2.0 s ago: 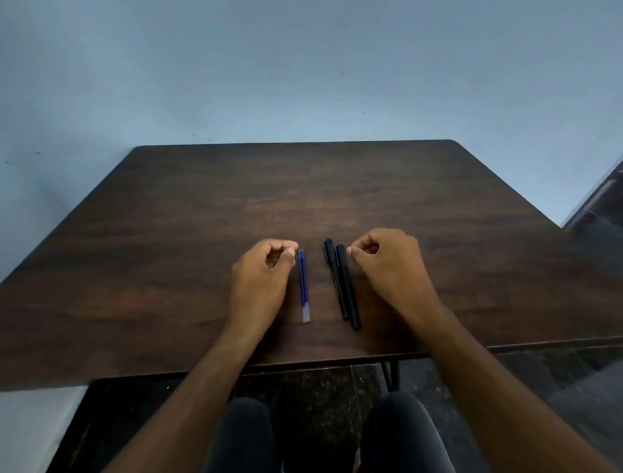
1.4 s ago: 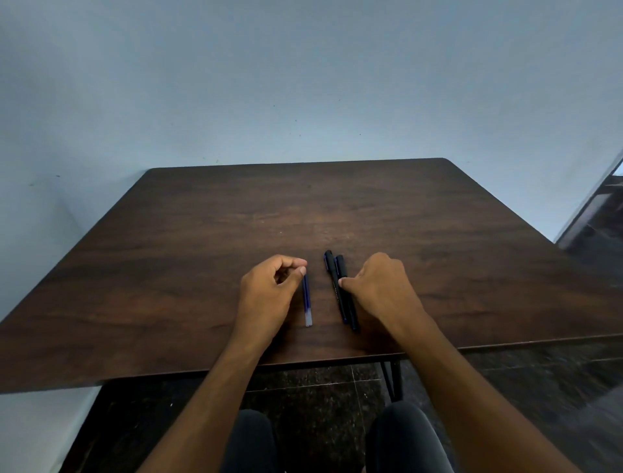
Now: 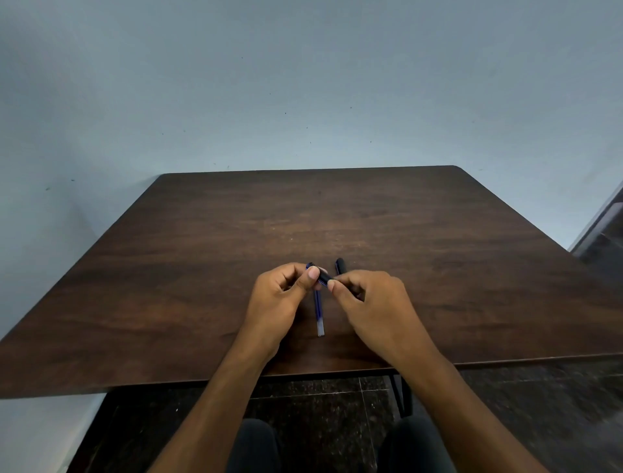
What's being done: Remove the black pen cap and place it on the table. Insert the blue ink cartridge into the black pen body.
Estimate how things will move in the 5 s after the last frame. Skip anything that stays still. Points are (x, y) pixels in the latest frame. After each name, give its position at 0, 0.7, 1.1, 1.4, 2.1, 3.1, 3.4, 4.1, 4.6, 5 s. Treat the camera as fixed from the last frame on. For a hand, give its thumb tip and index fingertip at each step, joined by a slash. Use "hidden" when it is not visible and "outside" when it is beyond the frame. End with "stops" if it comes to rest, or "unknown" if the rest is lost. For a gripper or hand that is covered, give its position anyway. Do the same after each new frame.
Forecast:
black pen cap: (319, 272) (316, 270) (319, 265) (288, 273) (278, 283) (285, 277) stops
black and blue pen tip section: hidden hidden hidden (336, 272) (332, 275) (316, 272) (319, 273) (316, 275) (312, 273) (311, 273)
left hand: (313, 269)/(323, 282) (312, 263)/(322, 272) (308, 253)/(319, 260) (283, 253)/(283, 265) (281, 258)/(274, 257) (322, 267)/(324, 270) (323, 259)/(331, 276) (312, 265)/(323, 261) (316, 272)/(320, 271) (319, 271)/(317, 273)
right hand: (330, 281)/(326, 292) (322, 277)/(320, 267) (329, 274)/(324, 293) (352, 292)/(340, 305) (344, 296)/(339, 312) (330, 288)/(327, 312) (329, 288)/(319, 298) (328, 288)/(321, 304) (327, 292)/(317, 301) (326, 291)/(316, 302)

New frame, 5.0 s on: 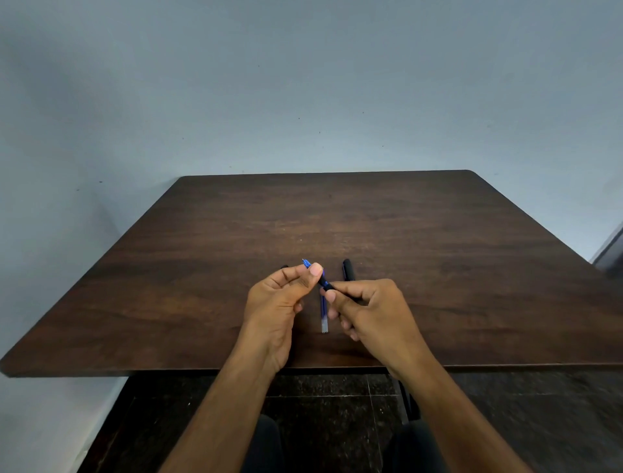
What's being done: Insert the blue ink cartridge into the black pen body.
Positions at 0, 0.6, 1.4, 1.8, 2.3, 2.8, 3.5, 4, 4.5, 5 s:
black pen barrel: (347, 300) (348, 300) (349, 303) (349, 309) (348, 317) (351, 330) (335, 293) (341, 288) (354, 292) (386, 290)
black and blue pen tip section: (314, 271) (316, 268) (290, 252) (283, 286) (284, 299) (285, 305) stops
blue ink cartridge: hidden hidden (314, 274) (320, 278) (320, 282) (323, 280) (360, 262) (377, 257) (415, 252) (457, 287)
left hand: (322, 270)/(321, 271) (324, 265)/(320, 274) (292, 249)/(292, 252) (288, 280)/(281, 283) (296, 299)/(276, 289) (298, 294)/(271, 279) (342, 300)/(333, 278) (343, 294)/(341, 282) (356, 294)/(357, 282) (386, 293)/(388, 281)
right hand: (330, 289)/(320, 300) (331, 289)/(318, 288) (331, 294)/(322, 278) (335, 296)/(325, 279) (333, 298)/(327, 285) (332, 295)/(328, 287) (341, 273)/(345, 273) (363, 261)/(362, 268) (423, 236)/(415, 247) (441, 263)/(444, 276)

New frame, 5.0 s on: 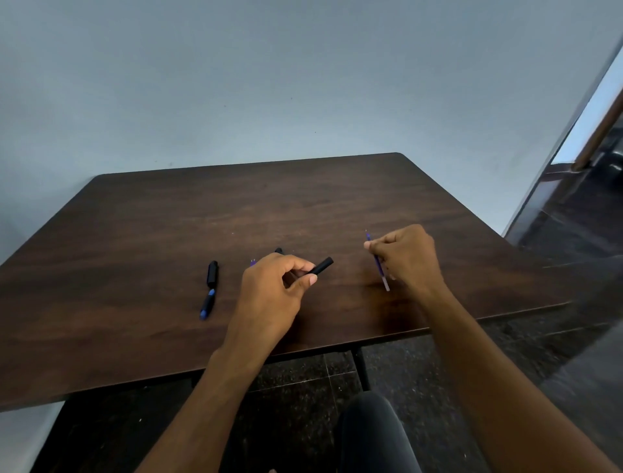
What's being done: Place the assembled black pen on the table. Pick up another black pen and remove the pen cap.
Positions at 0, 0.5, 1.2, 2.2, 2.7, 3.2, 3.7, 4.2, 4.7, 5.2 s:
black pen barrel: (311, 273) (342, 272) (339, 272) (212, 279) (209, 283) (206, 281) (207, 282) (213, 285) (215, 286) (208, 281)
blue ink cartridge: (378, 262) (385, 252) hidden (388, 272) stops
blue ink cartridge: (253, 294) (253, 294) (253, 294) (253, 294) (253, 294) (254, 291) (262, 293) (249, 250) (250, 230) (218, 247)
left hand: (312, 276)/(313, 264) (346, 271)/(344, 262) (342, 272)/(340, 261) (215, 283)/(213, 268) (208, 285)/(207, 271) (209, 285)/(203, 270) (211, 285)/(205, 271) (217, 286)/(214, 274) (218, 287)/(214, 275) (212, 282)/(209, 273)
right hand: (366, 241)/(369, 254) (378, 254)/(385, 261) (372, 250)/(376, 259) (259, 269)/(263, 278) (256, 276)/(266, 279) (260, 274)/(270, 272) (256, 273)/(263, 264) (252, 235)/(260, 242) (265, 221)/(264, 228) (228, 248)/(231, 257)

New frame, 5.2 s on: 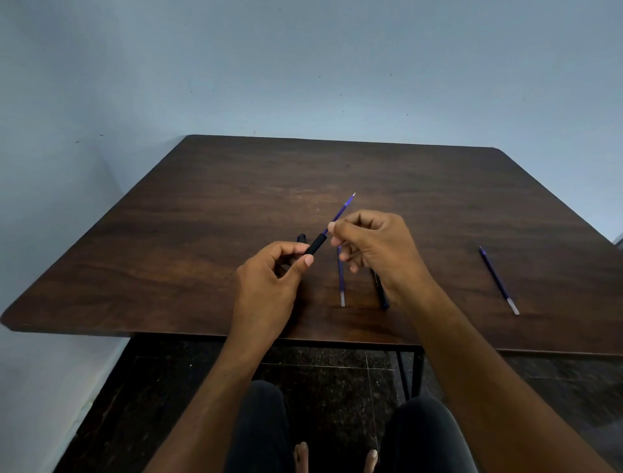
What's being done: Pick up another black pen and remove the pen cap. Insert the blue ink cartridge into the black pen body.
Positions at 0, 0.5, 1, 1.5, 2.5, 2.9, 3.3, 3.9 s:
black pen barrel: (306, 255) (296, 253) (282, 252) (280, 252) (290, 256) stops
black and blue pen tip section: (298, 277) (298, 277) (298, 277) (296, 267) (362, 218) (351, 223) (349, 225) (331, 237)
blue ink cartridge: (333, 222) (325, 228) (316, 225) (313, 223) (323, 236) (322, 238) (321, 240) hidden
left hand: (309, 256)/(308, 246) (299, 254)/(298, 244) (288, 254)/(288, 238) (286, 254)/(287, 237) (297, 261)/(298, 244) stops
right hand: (332, 225)/(333, 234) (334, 215)/(338, 227) (310, 235)/(327, 251) (294, 268)/(318, 269) (352, 222)/(346, 224) (344, 227)/(337, 229) (342, 229)/(335, 232) (321, 242)/(318, 245)

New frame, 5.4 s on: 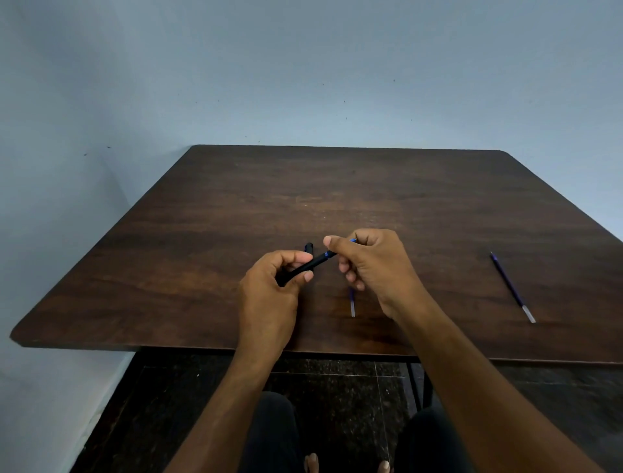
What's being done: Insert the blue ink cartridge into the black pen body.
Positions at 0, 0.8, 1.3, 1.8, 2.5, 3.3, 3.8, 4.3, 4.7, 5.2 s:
black pen barrel: (301, 269) (299, 270) (299, 269) (298, 270) (297, 270) (293, 270) (283, 263) stops
black pen cap: (310, 250) (310, 250) (310, 250) (310, 250) (310, 250) (310, 250) (310, 250) (305, 254) (311, 250) (338, 219)
black and blue pen tip section: (341, 248) (338, 248) (337, 246) (336, 244) (334, 245) (331, 244) (311, 230) (313, 231) stops
left hand: (308, 274)/(308, 256) (307, 274)/(307, 256) (307, 273)/(306, 254) (306, 274)/(306, 255) (307, 274)/(306, 256) (307, 275)/(303, 254) (295, 264)/(289, 248) stops
right hand: (327, 236)/(339, 258) (325, 244)/(331, 258) (326, 253)/(325, 243) (322, 246)/(329, 256) (326, 255)/(324, 243) (322, 251)/(321, 251) (321, 247)/(324, 248) (298, 251)/(308, 248) (312, 242)/(308, 233) (342, 226)/(347, 209)

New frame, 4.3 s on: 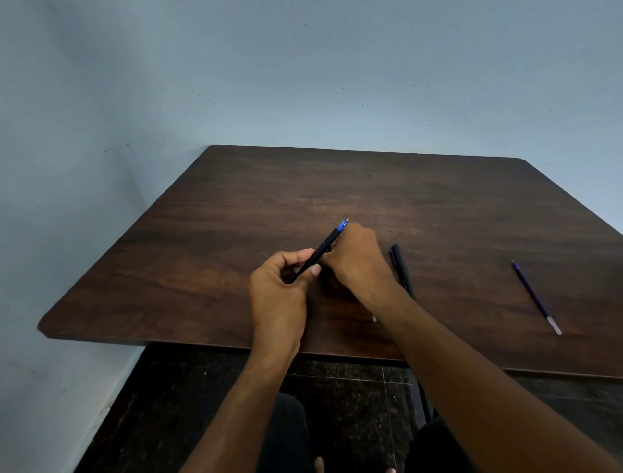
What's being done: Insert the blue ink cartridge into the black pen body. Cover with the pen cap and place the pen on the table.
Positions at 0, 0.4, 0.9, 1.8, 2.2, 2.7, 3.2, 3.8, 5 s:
black pen barrel: (306, 266) (306, 265) (308, 266) (315, 267) (310, 270) (313, 266) (275, 264) (268, 277) (275, 295)
black pen cap: (328, 256) (337, 252) (367, 222) (354, 235) (350, 239) (345, 238) (284, 245) (275, 259) (281, 255)
black capped pen: (401, 271) (401, 271) (401, 271) (401, 271) hidden hidden hidden hidden (410, 281)
left hand: (318, 268)/(313, 249) (318, 266)/(312, 249) (319, 268)/(315, 252) (327, 267)/(323, 248) (323, 270)/(320, 253) (326, 261)/(320, 255) (279, 254)/(276, 272) (276, 267)/(262, 276) (366, 253)/(369, 260)
right hand: (317, 253)/(327, 250) (333, 244)/(329, 235) (365, 229)/(369, 213) (360, 227)/(364, 218) (354, 231)/(349, 233) (347, 231)/(344, 233) (359, 245)/(358, 243) (353, 259)/(346, 258) (401, 265)/(414, 282)

